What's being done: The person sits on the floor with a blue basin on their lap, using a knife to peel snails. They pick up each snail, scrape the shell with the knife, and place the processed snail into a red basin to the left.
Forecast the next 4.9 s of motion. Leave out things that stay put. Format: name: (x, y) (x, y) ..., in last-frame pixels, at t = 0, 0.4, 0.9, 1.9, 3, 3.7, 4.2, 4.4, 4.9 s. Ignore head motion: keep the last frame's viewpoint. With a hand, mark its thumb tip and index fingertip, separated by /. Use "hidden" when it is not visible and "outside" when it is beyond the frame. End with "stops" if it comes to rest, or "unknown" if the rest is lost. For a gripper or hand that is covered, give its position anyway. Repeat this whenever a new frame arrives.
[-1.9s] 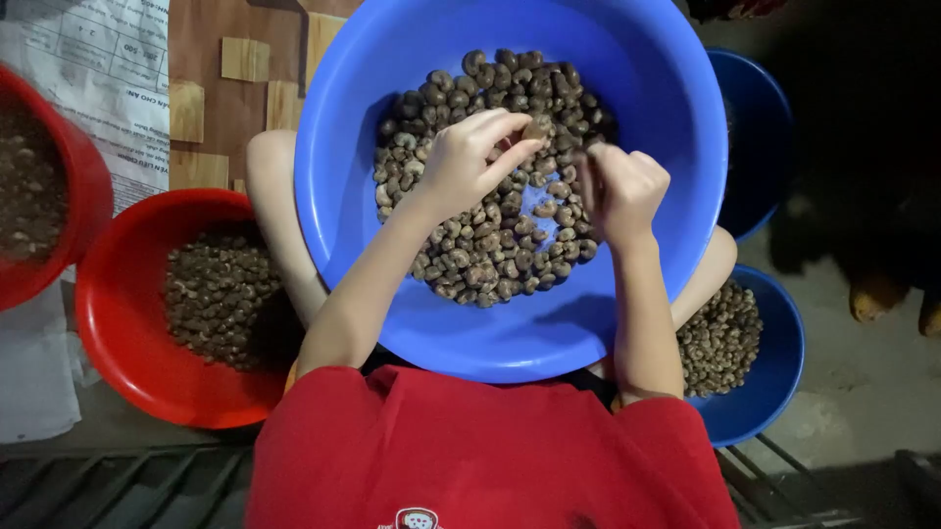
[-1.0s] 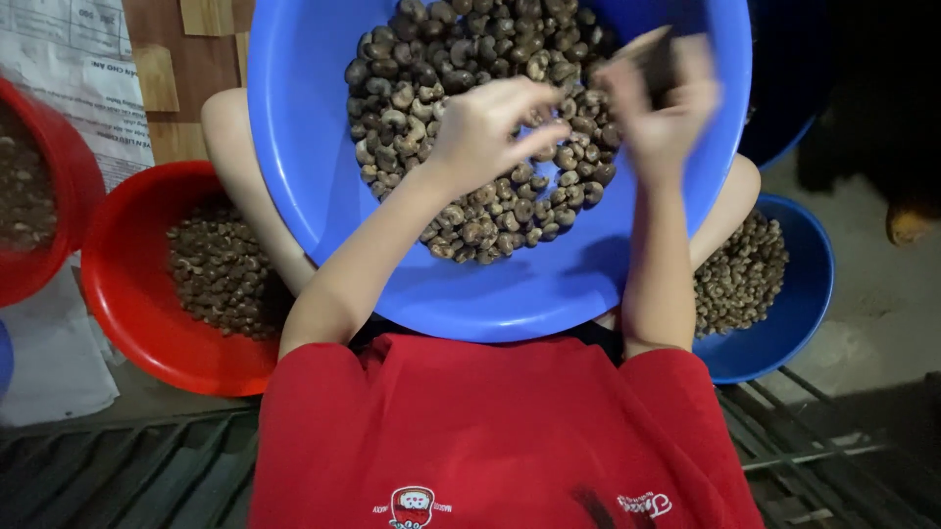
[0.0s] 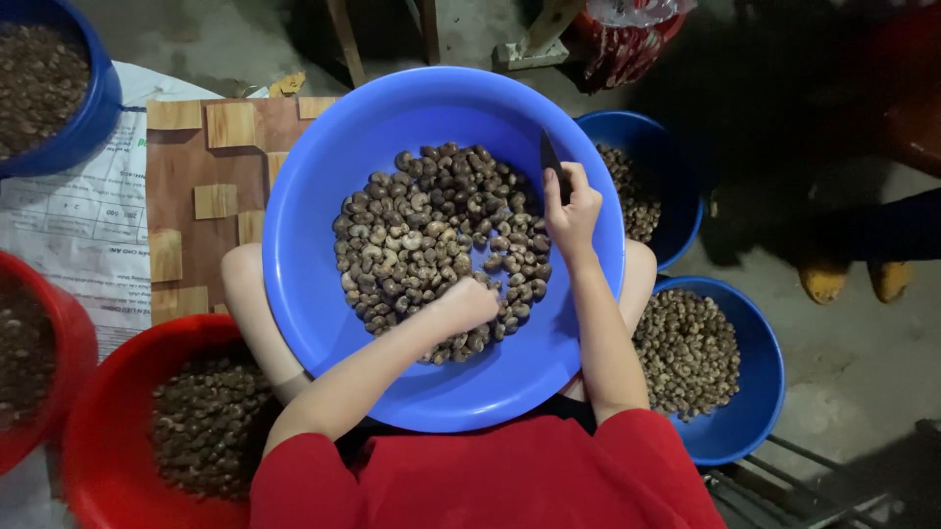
dark-bladed knife: (554, 168) (484, 192) (485, 197) (494, 194) (498, 186) (470, 204) (476, 194) (531, 177) (620, 166)
small brown snail: hidden (450, 191) (449, 192) (467, 216) (444, 200) (437, 202) (465, 218) (515, 188) hidden
left hand: (481, 300)/(482, 308) (446, 198)/(458, 193) (446, 208)/(455, 199) (463, 229)/(457, 210) (442, 209)/(438, 193) (444, 213)/(441, 201) (462, 229)/(458, 217) (463, 221)/(453, 204) (451, 257)/(449, 262)
right hand: (551, 169)/(549, 176) (492, 203)/(494, 200) (492, 203)/(497, 207) (466, 215)/(487, 217) (488, 199)/(490, 207) (478, 212)/(482, 216) (459, 218)/(469, 207) (501, 184)/(515, 186) (600, 147)/(635, 143)

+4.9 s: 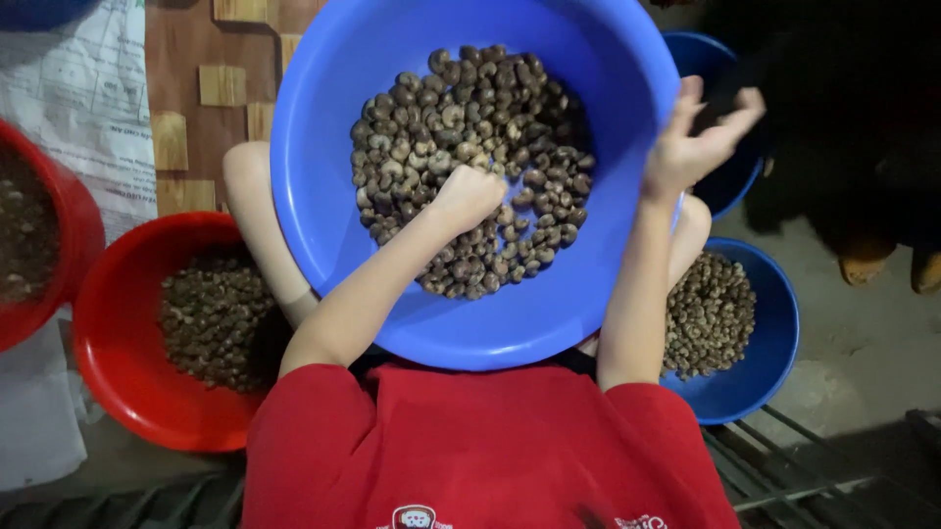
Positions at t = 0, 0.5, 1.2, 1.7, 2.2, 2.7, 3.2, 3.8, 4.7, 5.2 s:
dark-bladed knife: (712, 109) (528, 121) (511, 144) (541, 128) (543, 128) (499, 141) (519, 135) (509, 133) (508, 138) (490, 139)
small brown snail: hidden (502, 140) (492, 128) (510, 141) (503, 145) (475, 130) (495, 147) (480, 134) (476, 154) (463, 131)
left hand: (487, 192)/(484, 197) (499, 152)/(489, 139) (481, 140)/(492, 125) (499, 158)/(501, 138) (493, 155)/(498, 139) (475, 134)/(475, 119) (494, 154)/(493, 135) (479, 142)/(471, 124) (481, 173)/(482, 146) (460, 138)/(461, 121)
right hand: (693, 82)/(738, 82) (514, 143)/(514, 149) (520, 152)/(524, 161) (527, 139)/(530, 153) (523, 144)/(523, 147) (507, 156)/(508, 160) (505, 153)/(508, 166) (516, 150)/(531, 170) (485, 166)/(503, 165) (501, 156)/(504, 159)

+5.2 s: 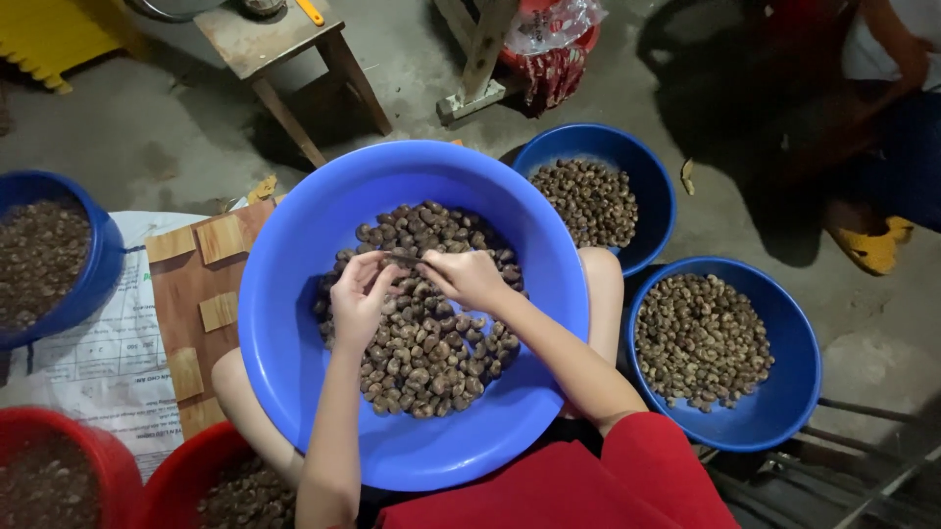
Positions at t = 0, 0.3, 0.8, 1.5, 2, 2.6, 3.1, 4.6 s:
dark-bladed knife: (412, 260) (428, 244) (566, 191) (537, 178) (454, 230) (446, 248) (444, 242) (432, 250)
small brown snail: hidden hidden hidden hidden (407, 240) (410, 246) (429, 260) (402, 268)
left hand: (391, 268)/(389, 255) (390, 269)/(387, 260) (409, 269)/(390, 254) (394, 280)/(386, 274) (397, 245)/(408, 235) (408, 256)/(415, 243) (430, 273)/(423, 257) (399, 272)/(405, 269)
right hand: (425, 269)/(431, 269) (435, 256)/(441, 254) (526, 187)/(557, 175) (522, 187)/(535, 175) (458, 239)/(465, 237) (454, 252)/(464, 256) (429, 263)/(439, 255) (422, 263)/(430, 272)

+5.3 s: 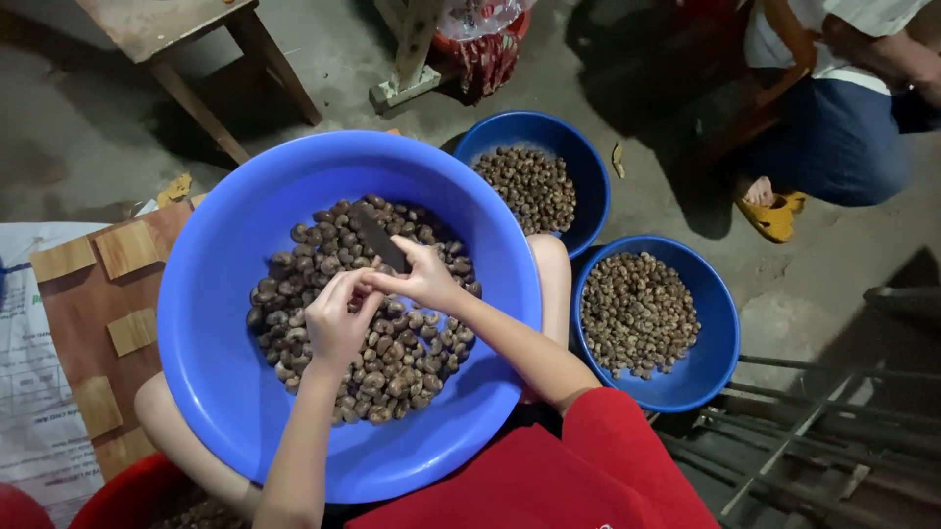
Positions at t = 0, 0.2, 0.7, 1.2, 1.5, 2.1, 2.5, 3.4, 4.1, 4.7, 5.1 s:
dark-bladed knife: (382, 242) (502, 192) (497, 156) (397, 212) (385, 230) (375, 254) (392, 224) (387, 246) (395, 222) (387, 236) (382, 235)
small brown snail: hidden hidden hidden (380, 225) (375, 255) (346, 250) (350, 249) (362, 243) (368, 255) (374, 260) (368, 263)
left hand: (378, 278)/(374, 270) (384, 279)/(369, 268) (384, 209)/(381, 193) (377, 222)/(377, 213) (367, 258)/(368, 246) (348, 256)/(339, 248) (350, 260)/(343, 250) (360, 260)/(373, 257) (368, 272)/(362, 261) (378, 274)/(378, 260) (365, 272)/(365, 266)
right hand: (369, 279)/(376, 265) (466, 187)/(490, 189) (473, 167)/(498, 161) (378, 241)/(395, 213) (378, 255)/(383, 250) (396, 257)/(406, 259) (403, 236)/(418, 239) (394, 254)/(401, 253) (404, 235)/(415, 249) (386, 261)/(387, 262) (398, 245)/(414, 251)

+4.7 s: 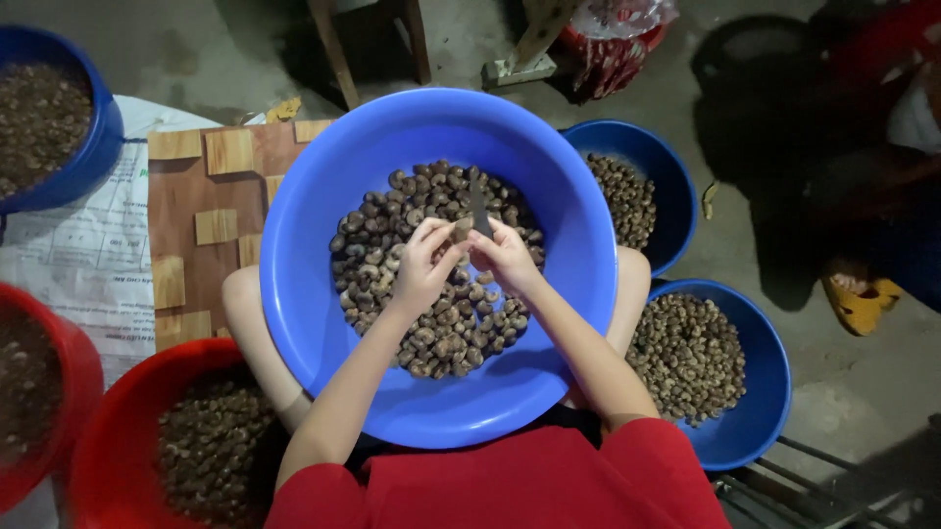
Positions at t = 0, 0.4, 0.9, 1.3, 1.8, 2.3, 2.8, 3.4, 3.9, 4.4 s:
dark-bladed knife: (479, 210) (473, 208) (489, 215) (645, 188) (544, 195) (500, 193) (471, 203) (484, 194) (482, 208) (472, 207)
small brown snail: hidden hidden hidden hidden hidden (476, 208) (444, 200) (458, 212) (461, 220) (447, 213)
left hand: (462, 243)/(465, 230) (452, 237)/(451, 232) (469, 250)/(465, 236) (408, 231)/(397, 213) (456, 211)/(460, 198) (471, 212)/(470, 205) (439, 210)/(446, 207) (456, 226)/(461, 218) (458, 232)/(457, 218) (441, 224)/(438, 208)
right hand: (472, 233)/(472, 234) (486, 222)/(497, 231) (463, 239)/(469, 227) (609, 172)/(660, 174) (531, 195)/(555, 196) (487, 209)/(493, 211) (481, 217)/(490, 221) (491, 213)/(498, 220) (467, 226)/(471, 228) (487, 222)/(499, 229)

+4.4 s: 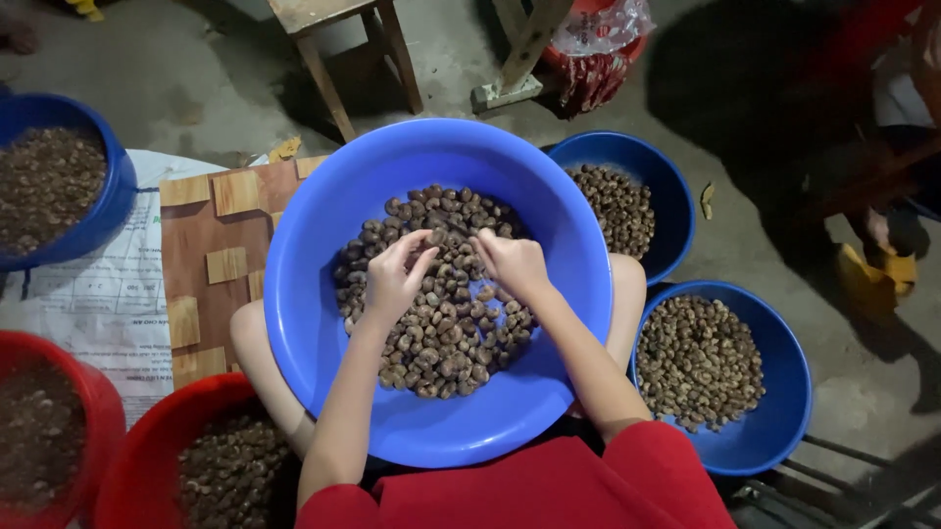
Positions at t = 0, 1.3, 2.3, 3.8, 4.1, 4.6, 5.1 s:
dark-bladed knife: (462, 229) (492, 218) (470, 207) (467, 223) stops
small brown snail: (437, 237) (462, 242) (454, 230) (452, 243) (443, 230) (427, 227) (435, 230)
left hand: (432, 248)/(428, 233) (467, 252)/(457, 237) (450, 246)/(452, 233) (452, 264)/(445, 249) (445, 246)/(438, 229) (426, 240)/(420, 223) (436, 242)/(436, 229)
right hand: (478, 243)/(490, 249) (461, 243)/(472, 228) (457, 230)/(460, 230) (456, 242)/(465, 247) (464, 232)/(465, 236) (474, 229)/(489, 237) (468, 236)/(467, 251)

